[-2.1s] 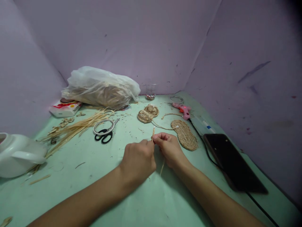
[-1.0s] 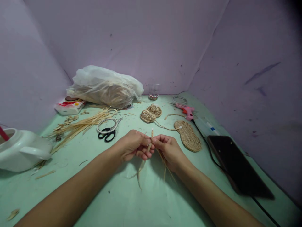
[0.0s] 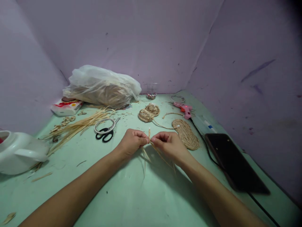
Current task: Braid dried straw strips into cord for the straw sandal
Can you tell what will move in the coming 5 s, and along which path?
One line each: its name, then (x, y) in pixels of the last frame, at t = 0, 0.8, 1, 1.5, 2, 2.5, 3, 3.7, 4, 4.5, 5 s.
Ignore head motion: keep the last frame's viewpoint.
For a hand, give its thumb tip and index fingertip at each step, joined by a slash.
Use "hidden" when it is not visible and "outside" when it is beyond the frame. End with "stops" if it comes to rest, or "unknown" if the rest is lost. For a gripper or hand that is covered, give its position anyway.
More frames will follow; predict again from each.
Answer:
partly braided straw cord: (150, 140) (146, 137) (149, 139) (157, 147) (151, 139) (152, 138) (154, 135) (150, 141) (150, 141) (149, 138) (146, 139)
left hand: (150, 141)/(149, 143) (147, 143)/(146, 142) (149, 143)/(149, 144) (158, 151)/(158, 157) (152, 141)/(152, 145) (150, 140)/(148, 145) (151, 147)/(151, 148) (151, 144)/(150, 146) (149, 145)/(150, 146) (147, 141)/(147, 141) (145, 142)/(145, 140)
right hand: (151, 140)/(153, 144) (149, 153)/(144, 153) (156, 134)/(156, 137) (153, 137)/(157, 143) (150, 140)/(153, 144) (152, 138)/(153, 143) (152, 136)/(153, 139) (148, 140)/(150, 138) (148, 139)/(149, 138) (152, 140)/(151, 145) (148, 155)/(145, 156)

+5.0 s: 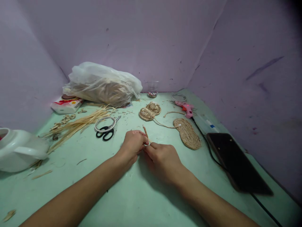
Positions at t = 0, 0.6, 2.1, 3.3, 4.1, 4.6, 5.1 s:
partly braided straw cord: (147, 138) (158, 142) (152, 138) (150, 137) (148, 138) (147, 136) (156, 141)
left hand: (146, 141)/(146, 138) (158, 146)/(158, 148) (151, 139)/(150, 141) (150, 143)/(151, 145) (149, 140)/(149, 140) (148, 140)/(146, 140) (156, 144)/(156, 147)
right hand: (149, 154)/(146, 155) (156, 134)/(158, 139) (152, 137)/(154, 142) (150, 138)/(151, 142) (152, 141)/(150, 145) (149, 151)/(146, 152) (157, 131)/(157, 137)

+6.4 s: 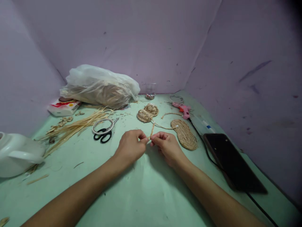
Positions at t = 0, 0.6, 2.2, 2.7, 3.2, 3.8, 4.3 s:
partly braided straw cord: (151, 137) (153, 135) (145, 136) (149, 137) (151, 138) (152, 136) (147, 138)
left hand: (147, 140)/(146, 144) (149, 139)/(150, 138) (145, 141)/(145, 141) (148, 143)/(149, 144) (149, 141)/(147, 143) (148, 136)/(148, 133) (145, 146)/(147, 147)
right hand: (151, 137)/(152, 141) (151, 137)/(154, 140) (147, 150)/(143, 151) (150, 140)/(149, 144) (152, 139)/(153, 142) (151, 138)/(154, 140) (147, 141)/(147, 144)

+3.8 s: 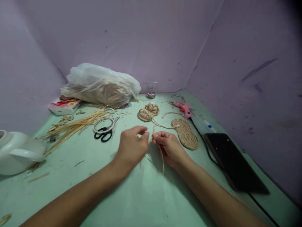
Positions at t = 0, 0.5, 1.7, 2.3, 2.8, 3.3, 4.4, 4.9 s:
partly braided straw cord: (153, 135) (148, 137) (146, 135) (159, 147) (149, 137) (150, 136) (148, 135) (147, 136)
left hand: (148, 136)/(149, 133) (145, 145)/(147, 147) (146, 145)/(146, 143) (159, 150)/(151, 156) (152, 138)/(151, 142) (151, 139)/(147, 142) (149, 142)/(149, 145) (147, 142)/(147, 146)
right hand: (152, 137)/(155, 140) (148, 140)/(148, 143) (147, 151)/(143, 152) (155, 132)/(156, 138) (154, 128)/(150, 140) (151, 137)/(154, 141) (147, 137)/(150, 141) (147, 138)/(149, 141)

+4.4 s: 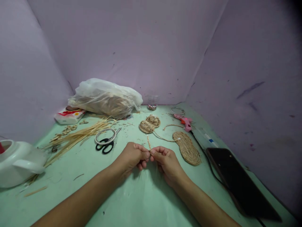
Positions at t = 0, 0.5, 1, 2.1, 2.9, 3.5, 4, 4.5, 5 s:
left hand: (151, 156)/(151, 159) (149, 156)/(149, 160) (147, 158)/(148, 159) (146, 154)/(147, 152) (148, 158)/(149, 159) (149, 155)/(149, 160) (147, 148)/(149, 146) (148, 156)/(147, 158) (147, 153)/(146, 156)
right hand: (149, 150)/(152, 155) (149, 151)/(151, 155) (148, 152)/(150, 155) (151, 161)/(148, 163) (150, 154)/(151, 161) (153, 150)/(152, 153) (151, 149)/(152, 154) (146, 152)/(146, 156) (149, 152)/(149, 157)

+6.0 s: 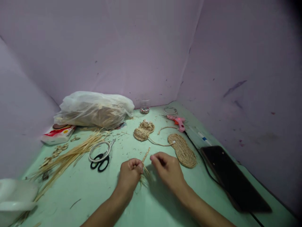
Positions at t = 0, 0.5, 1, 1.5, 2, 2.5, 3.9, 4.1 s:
partly braided straw cord: (143, 161) (154, 173) (154, 167) (149, 160) stops
left hand: (143, 167)/(142, 170) (152, 178)/(150, 185) (155, 170)/(153, 178) (151, 164)/(150, 166) (149, 165)/(149, 163) (143, 165)/(142, 169) (80, 149)/(82, 144) (95, 136)/(100, 132)
right hand: (151, 159)/(151, 166) (153, 155)/(156, 161) (154, 150)/(153, 157) (148, 166)/(148, 169) (148, 165)/(149, 168) (149, 165)/(150, 165) (146, 164)/(148, 165) (147, 163)/(148, 165)

